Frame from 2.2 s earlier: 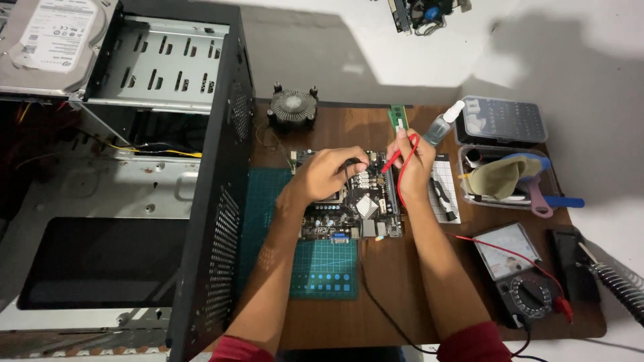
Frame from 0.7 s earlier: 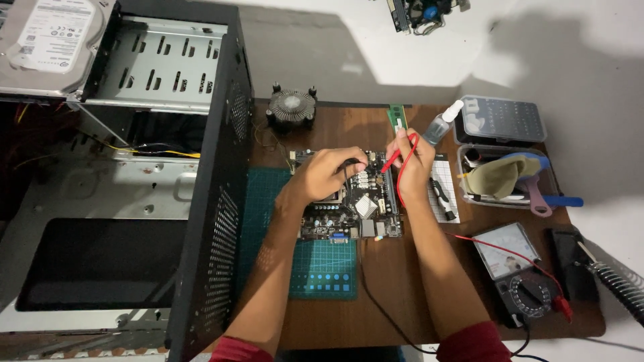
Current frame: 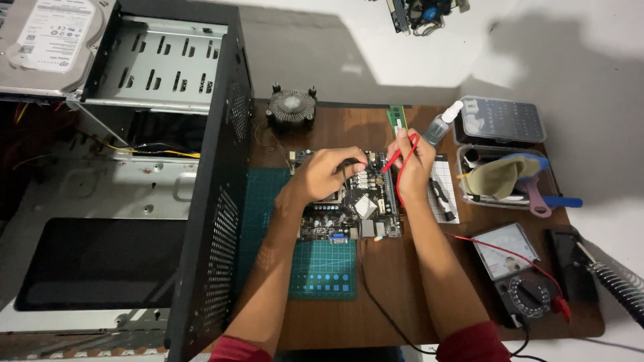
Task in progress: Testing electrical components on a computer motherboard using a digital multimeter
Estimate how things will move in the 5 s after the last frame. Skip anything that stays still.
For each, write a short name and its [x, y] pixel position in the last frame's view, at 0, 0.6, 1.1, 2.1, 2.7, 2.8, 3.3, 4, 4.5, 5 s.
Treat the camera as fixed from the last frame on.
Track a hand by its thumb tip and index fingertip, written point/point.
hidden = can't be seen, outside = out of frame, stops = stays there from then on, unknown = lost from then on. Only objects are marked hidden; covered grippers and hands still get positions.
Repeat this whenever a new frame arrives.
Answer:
red multimeter probe: [390, 161] [389, 161] [390, 161] [388, 145] [401, 157] [399, 157] stops
black multimeter probe: [351, 161] [352, 162] [346, 160] [338, 143] [346, 153] stops
left hand: [366, 165]/[366, 170] [366, 166]/[365, 171] [365, 167]/[364, 169] [346, 145]/[347, 140] [362, 163]/[365, 161] [363, 161]/[367, 162] [366, 162]/[369, 159] stops
right hand: [402, 128]/[395, 151] [399, 129]/[393, 150] [401, 129]/[395, 150] [415, 126]/[396, 135] [419, 126]/[405, 148] [414, 126]/[401, 149] [409, 127]/[398, 150] stops

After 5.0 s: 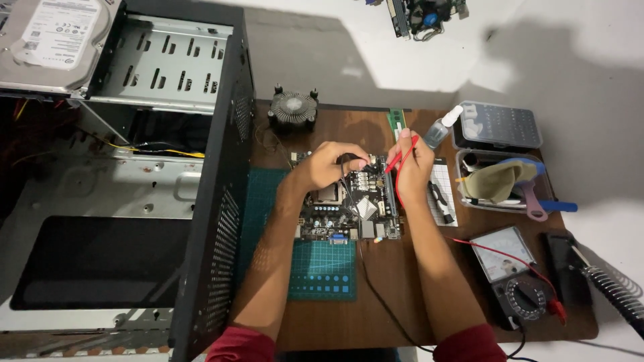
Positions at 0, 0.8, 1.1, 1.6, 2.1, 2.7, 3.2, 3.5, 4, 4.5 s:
right hand: [407, 130]/[396, 152] [408, 130]/[396, 153] [406, 131]/[395, 153] [409, 130]/[398, 153] [405, 130]/[394, 154] [404, 130]/[394, 154] [408, 130]/[397, 155] [400, 132]/[393, 156] stops

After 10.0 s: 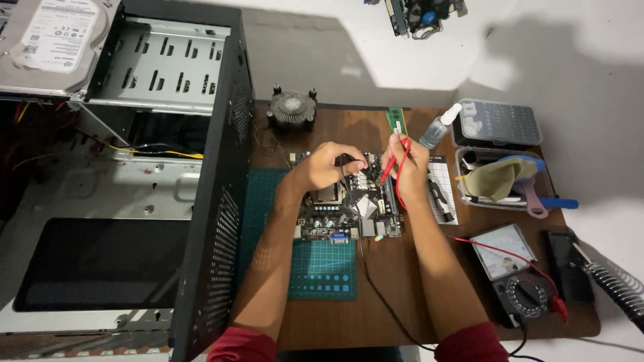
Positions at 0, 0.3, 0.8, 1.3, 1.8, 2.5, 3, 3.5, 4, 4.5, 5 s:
red multimeter probe: [388, 168] [387, 168] [388, 169] [387, 169] [388, 167] [387, 168] [378, 165] [373, 160] [372, 145] [364, 176] [361, 188]
black multimeter probe: [347, 158] [347, 158] [348, 158] [348, 159] [348, 160] [347, 159] [335, 154] [328, 147] [328, 143] [327, 162] [329, 180]
left hand: [368, 163]/[367, 169] [366, 163]/[365, 169] [370, 163]/[367, 168] [368, 164]/[368, 165] [368, 165]/[368, 167] [367, 166]/[368, 166] [354, 160]/[357, 161] [347, 146]/[350, 150] [329, 145]/[333, 137] [337, 165]/[327, 175] [338, 175]/[338, 174]
right hand: [395, 133]/[389, 157] [391, 134]/[388, 157] [393, 133]/[388, 154] [391, 133]/[386, 156] [392, 132]/[386, 156] [391, 131]/[386, 155] [386, 131]/[379, 154] [386, 131]/[378, 151] [384, 140]/[382, 138] [368, 159]/[370, 166] [356, 173]/[364, 179]

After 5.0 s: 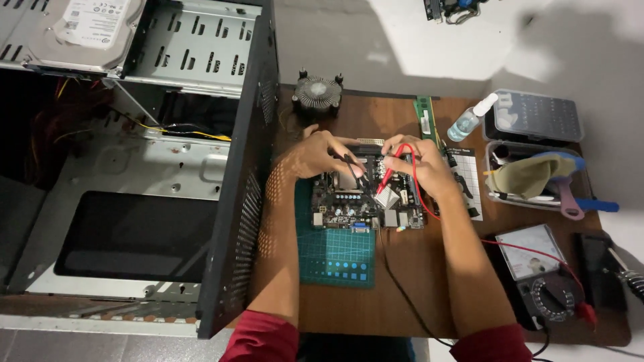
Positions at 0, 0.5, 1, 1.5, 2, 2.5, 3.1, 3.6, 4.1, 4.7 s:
red multimeter probe: [385, 178] [385, 178] [384, 178] [385, 178] [396, 166] [409, 171] stops
black multimeter probe: [353, 168] [352, 170] [352, 170] [353, 169] [349, 155] [375, 161] stops
left hand: [362, 163]/[362, 163] [363, 177]/[362, 168] [363, 176]/[362, 168] [371, 177]/[366, 169] [371, 167]/[367, 158] [387, 172]/[389, 166] [394, 175]/[391, 175] [391, 173]/[388, 175] stops
right hand: [381, 162]/[389, 169] [381, 162]/[390, 170] [381, 162]/[389, 169] [382, 163]/[391, 170] [399, 143]/[403, 158] [405, 151]/[414, 162] stops

